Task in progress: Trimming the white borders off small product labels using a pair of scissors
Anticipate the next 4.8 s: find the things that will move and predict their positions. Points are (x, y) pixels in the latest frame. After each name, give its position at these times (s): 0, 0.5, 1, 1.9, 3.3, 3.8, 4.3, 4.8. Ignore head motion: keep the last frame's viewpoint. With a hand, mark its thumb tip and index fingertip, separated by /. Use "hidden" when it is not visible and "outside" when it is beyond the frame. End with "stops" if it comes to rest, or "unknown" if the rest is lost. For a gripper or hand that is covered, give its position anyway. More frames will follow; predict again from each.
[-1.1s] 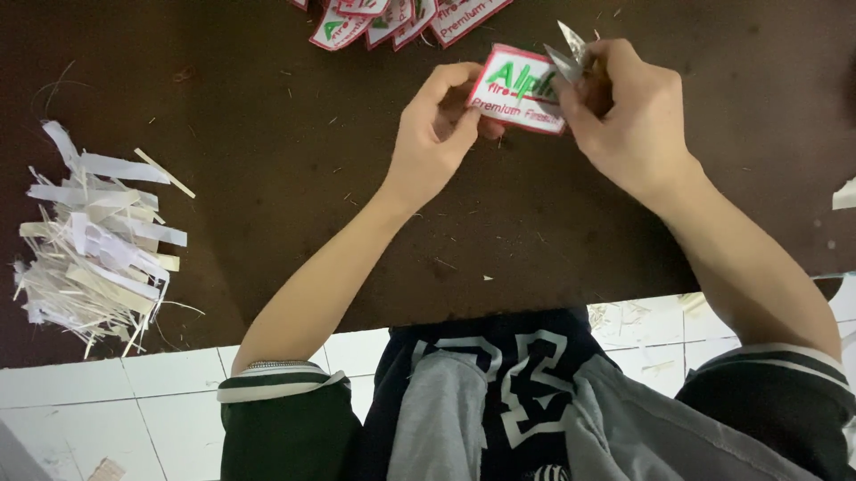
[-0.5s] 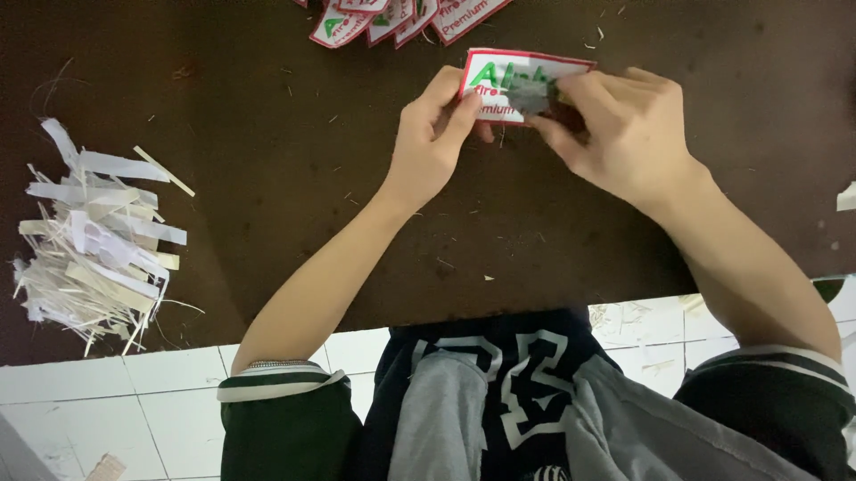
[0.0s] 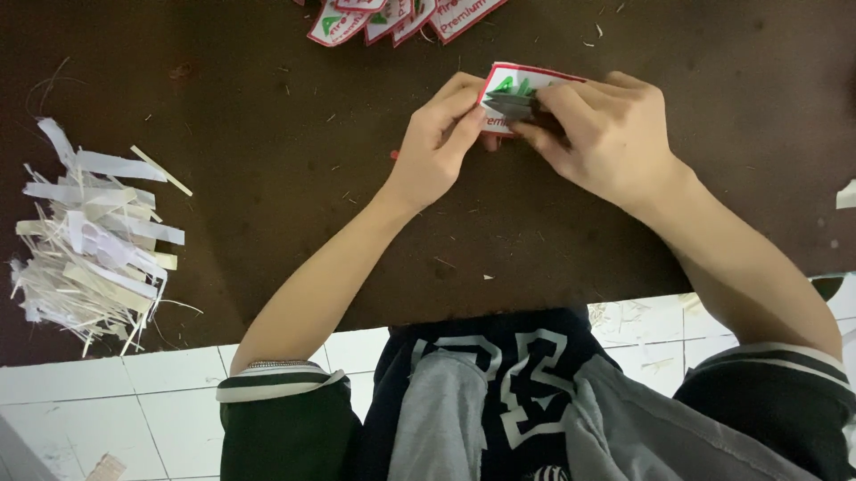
red-bordered Alpha label: (532, 103) (520, 101) (511, 120) (521, 88) (518, 66) (515, 71) stops
small metal snip scissors: (531, 110) (553, 96) (554, 105) (592, 65) (554, 83) (553, 87) (549, 88) (548, 98)
left hand: (484, 108)/(513, 108) (473, 101)/(499, 104) (474, 101)/(478, 126) (472, 95)/(497, 100) (477, 93)/(492, 82) (473, 88)/(492, 83) (474, 88)/(496, 96) (474, 88)/(495, 96)
right hand: (517, 113)/(559, 119) (536, 115)/(577, 94) (535, 115)/(574, 99) (555, 89)/(613, 62) (538, 95)/(581, 82) (539, 91)/(582, 81) (528, 103)/(571, 86) (532, 104)/(580, 114)

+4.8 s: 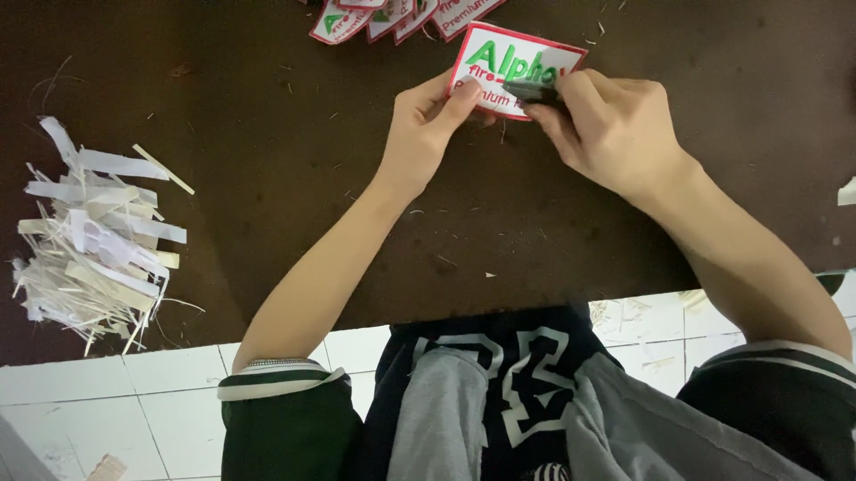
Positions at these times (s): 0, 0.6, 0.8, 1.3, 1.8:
right hand: (533, 102)/(580, 112) (530, 123)/(569, 101) (527, 122)/(572, 108) (535, 110)/(578, 117) (535, 116)/(583, 116)

